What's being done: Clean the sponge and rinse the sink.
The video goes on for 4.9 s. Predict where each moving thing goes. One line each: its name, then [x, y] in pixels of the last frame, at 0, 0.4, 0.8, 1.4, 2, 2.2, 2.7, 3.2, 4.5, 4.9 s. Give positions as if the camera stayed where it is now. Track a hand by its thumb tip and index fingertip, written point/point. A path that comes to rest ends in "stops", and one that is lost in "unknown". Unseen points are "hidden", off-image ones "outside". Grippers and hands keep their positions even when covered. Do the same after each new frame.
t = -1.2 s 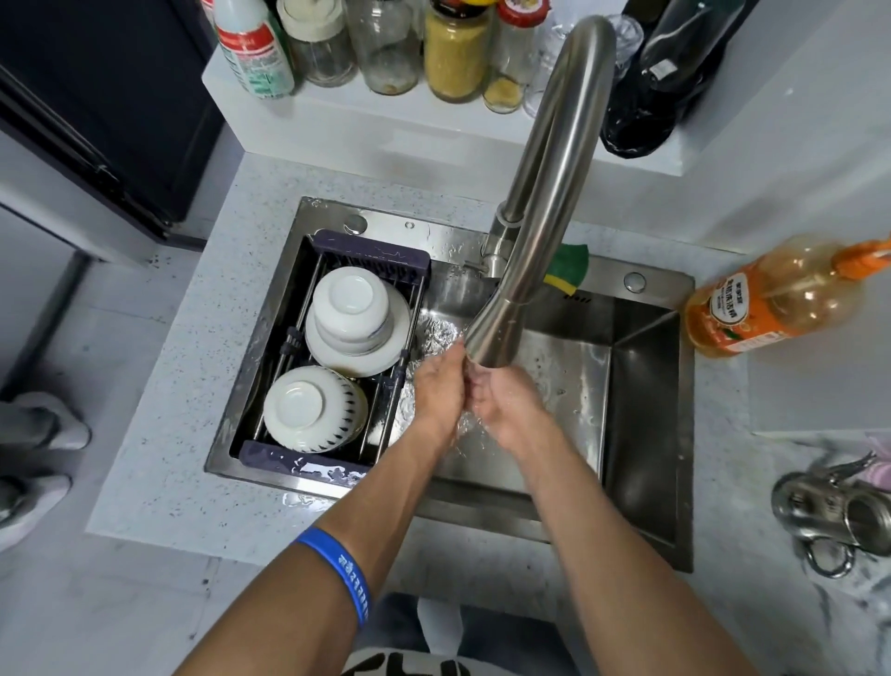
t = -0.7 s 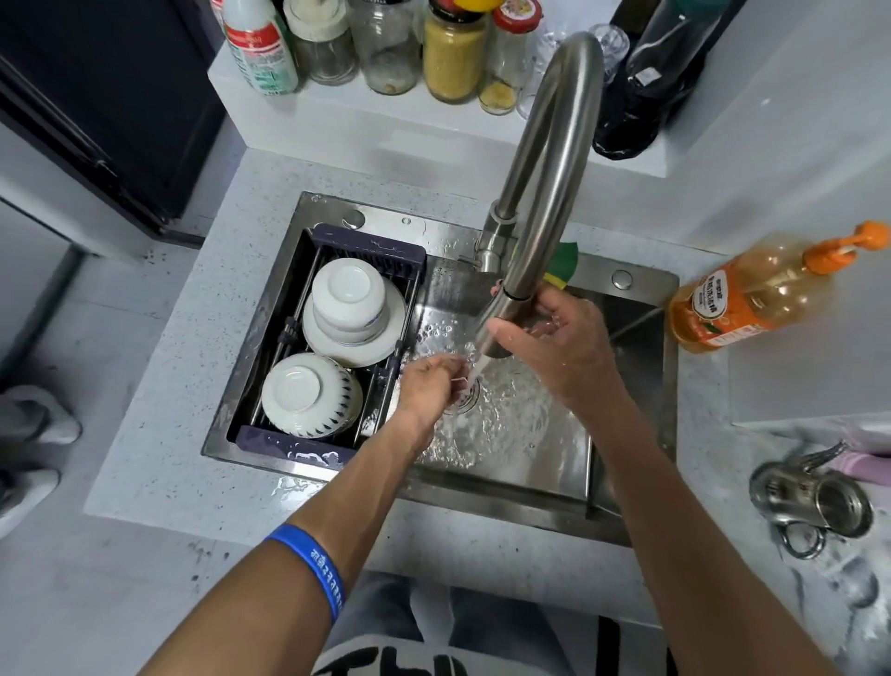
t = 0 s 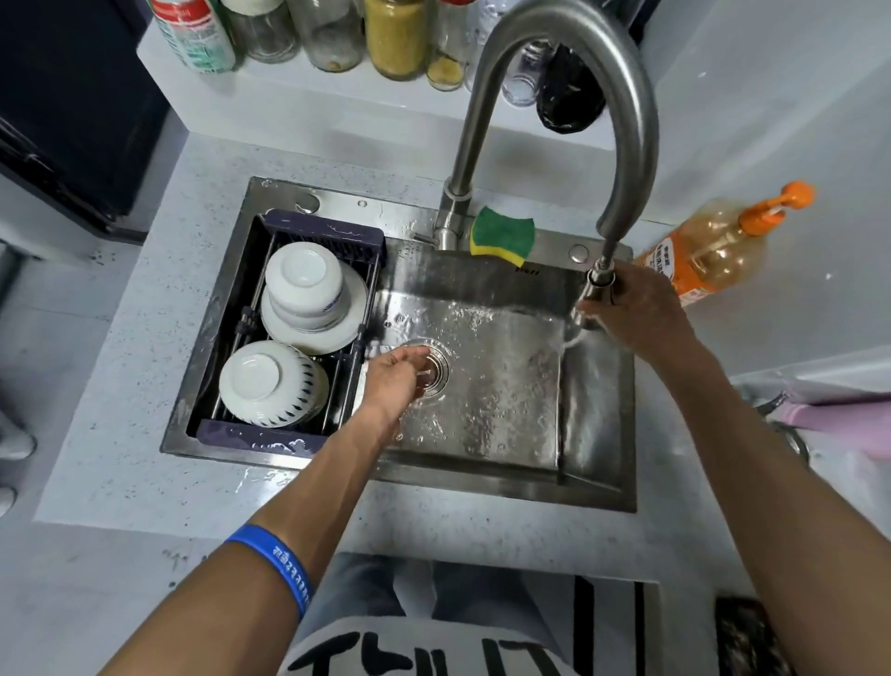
steel pull-out faucet spray head: [594, 295] [542, 351] [424, 330] [427, 335] [432, 284] [440, 288] stops
left hand: [422, 360]/[434, 352] [392, 363]/[403, 357] [361, 371]/[375, 369] [361, 366]/[374, 360] [380, 356]/[393, 349] [401, 337]/[416, 331] [435, 322]/[442, 316] [430, 296]/[447, 315] [421, 321]/[429, 332] [429, 325]/[440, 326]
right hand: [583, 301]/[591, 291] [530, 362]/[541, 358] [415, 337]/[427, 334] [401, 340]/[415, 335] [417, 268]/[423, 260] [454, 310]/[436, 296] [421, 320]/[410, 321] [443, 322]/[422, 310] [423, 324]/[414, 318] [423, 327]/[413, 320]

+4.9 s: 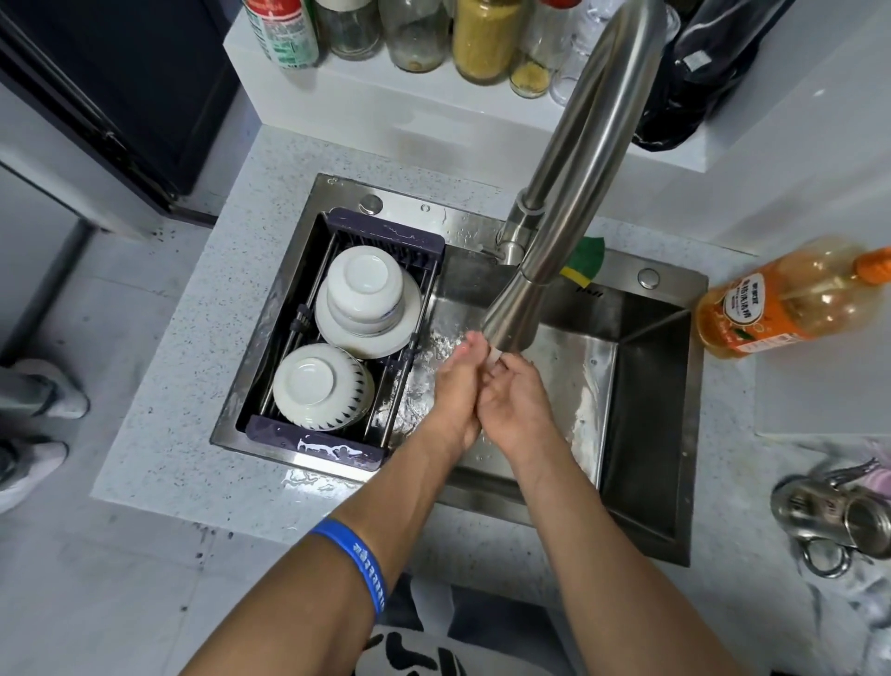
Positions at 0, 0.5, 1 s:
left hand: [492, 347]/[504, 350] [474, 365]/[483, 357] [428, 353]/[442, 343]
right hand: [485, 348]/[473, 339] [511, 276]/[505, 261] [504, 236]/[497, 248]

